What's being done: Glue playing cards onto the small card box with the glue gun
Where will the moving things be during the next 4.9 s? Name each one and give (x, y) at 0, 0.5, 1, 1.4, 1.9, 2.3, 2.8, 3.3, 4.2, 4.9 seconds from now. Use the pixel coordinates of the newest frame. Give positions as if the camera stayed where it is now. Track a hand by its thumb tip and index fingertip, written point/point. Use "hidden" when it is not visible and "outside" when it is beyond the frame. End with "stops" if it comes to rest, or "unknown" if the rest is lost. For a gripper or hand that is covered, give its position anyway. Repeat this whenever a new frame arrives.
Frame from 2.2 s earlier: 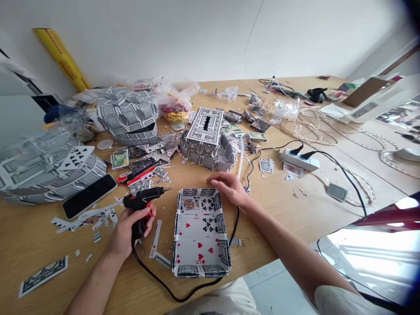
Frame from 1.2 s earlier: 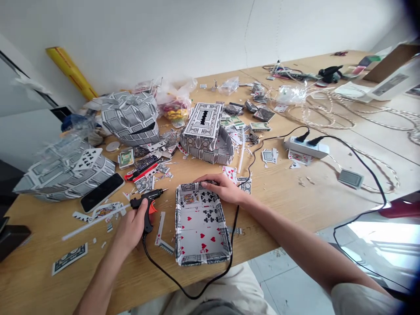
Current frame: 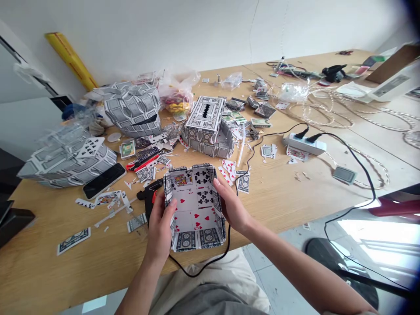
small open playing-card box: (195, 208) (194, 210) (191, 210) (200, 212) (198, 221) (198, 220) (199, 221) (198, 218) (195, 217) (200, 222)
left hand: (173, 198)/(171, 187) (171, 198)/(173, 186) (173, 205)/(172, 191) (180, 225)/(189, 215) (165, 237)/(171, 218) (191, 231)/(189, 204) (178, 192)/(175, 182) (209, 218)/(207, 196) (238, 255)/(234, 231) (181, 195)/(181, 183)
right hand: (213, 180)/(201, 176) (210, 178)/(201, 178) (211, 188)/(199, 184) (236, 213)/(219, 202) (235, 219)/(221, 208) (206, 216)/(198, 197) (198, 182)/(195, 178) (199, 186)/(194, 181) stops

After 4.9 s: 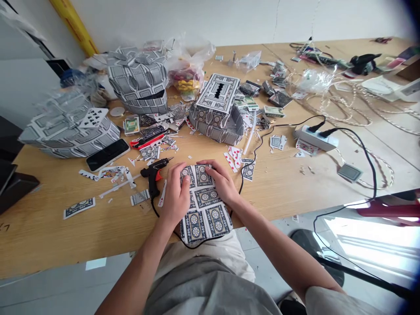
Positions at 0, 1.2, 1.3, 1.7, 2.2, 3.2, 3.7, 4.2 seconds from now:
small open playing-card box: (202, 202) (199, 202) (199, 202) (199, 201) (199, 201) (203, 179) (202, 191) (207, 192)
left hand: (186, 175)/(186, 164) (183, 194)/(174, 174) (181, 192)/(178, 174) (179, 193)/(184, 181) (170, 204)/(180, 189) (177, 173)/(181, 175) (185, 181)/(181, 178) (198, 189)/(207, 178)
right hand: (205, 167)/(199, 165) (209, 183)/(209, 164) (209, 184)/(209, 163) (210, 185)/(208, 165) (222, 186)/(215, 174) (228, 175)/(223, 170) (221, 173)/(221, 178) (208, 153)/(203, 160)

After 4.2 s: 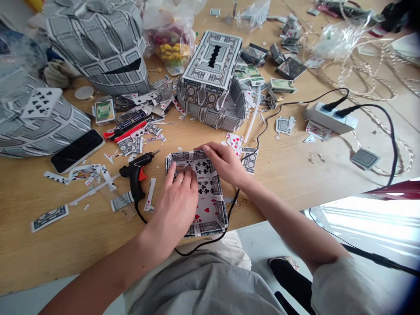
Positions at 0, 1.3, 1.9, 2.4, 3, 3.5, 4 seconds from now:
small open playing-card box: (201, 192) (193, 193) stops
left hand: (190, 189)/(201, 173) (173, 199)/(171, 176) (181, 233)/(178, 229) (186, 236)/(179, 229) (188, 235)/(188, 220) stops
right hand: (200, 145)/(195, 152) (211, 169)/(205, 146) (215, 239)/(216, 224) (214, 234)/(218, 225) (209, 233)/(201, 221) (209, 233)/(198, 225) (209, 234)/(199, 227)

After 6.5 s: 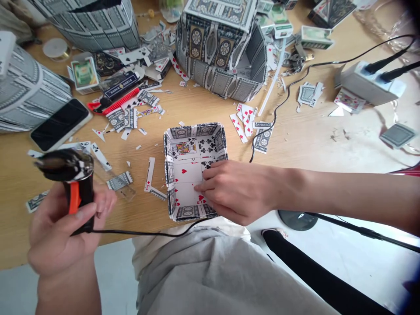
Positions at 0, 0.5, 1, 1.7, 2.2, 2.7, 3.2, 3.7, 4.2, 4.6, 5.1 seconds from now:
black hot glue gun with orange trigger: (71, 175) (69, 192) (109, 191) (174, 192) (180, 189) (179, 185) (178, 180) (176, 175) (179, 184) stops
left hand: (95, 204)/(82, 204) (94, 218)/(86, 207) (127, 204)/(117, 186) (169, 206)/(166, 202) (174, 201)/(163, 203) (172, 198)/(162, 197) (173, 192)/(160, 192) (168, 187)/(158, 190) (173, 198)/(159, 198) (169, 197)/(159, 204) (167, 197)/(158, 206)
right hand: (212, 205)/(222, 207) (207, 227)/(223, 207) (208, 221)/(218, 211) (209, 221)/(217, 208) (208, 218)/(215, 207) stops

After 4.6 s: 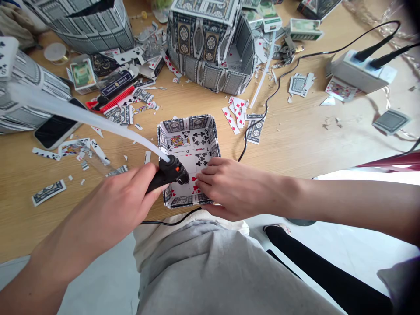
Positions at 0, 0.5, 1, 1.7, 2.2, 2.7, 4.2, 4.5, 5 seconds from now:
black hot glue gun with orange trigger: (169, 171) (169, 172) (168, 172) (167, 171) (104, 162) (108, 170) stops
left hand: (161, 183)/(152, 190) (161, 184)/(152, 192) (161, 184)/(153, 190) (160, 183)/(153, 190) (108, 175)/(98, 195) (113, 184)/(105, 185) (195, 210)/(184, 181) (194, 212)/(193, 179) (191, 206)/(193, 176)
right hand: (202, 206)/(209, 196) (202, 205)/(210, 196) (201, 204)/(210, 196) (201, 205)/(210, 196) (200, 205)/(209, 196) (203, 202)/(203, 193) (204, 198)/(213, 194) stops

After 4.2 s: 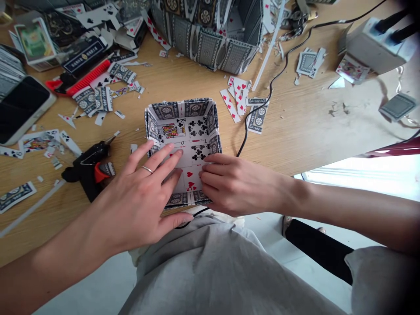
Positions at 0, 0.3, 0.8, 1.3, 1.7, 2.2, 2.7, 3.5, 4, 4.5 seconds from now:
small open playing-card box: (184, 152) (183, 151) (182, 150) (182, 151) (183, 154) (186, 156) (186, 158) (179, 160) (179, 162) (179, 158)
left hand: (192, 211)/(178, 178) (190, 212)/(187, 176) (186, 206)/(188, 173) (175, 201)/(178, 185) (172, 205)/(172, 164) (182, 203)/(150, 172) (178, 203)/(160, 181) (163, 211)/(152, 214) (170, 206)/(162, 194) (177, 204)/(176, 198)
right hand: (201, 197)/(211, 191) (202, 193)/(211, 192) (202, 193)/(211, 191) (201, 193)/(208, 192) (203, 212)/(192, 190) (194, 204)/(206, 155) (201, 198)/(211, 156) (218, 170)/(209, 150) (210, 181)/(216, 141) (199, 202)/(199, 194)

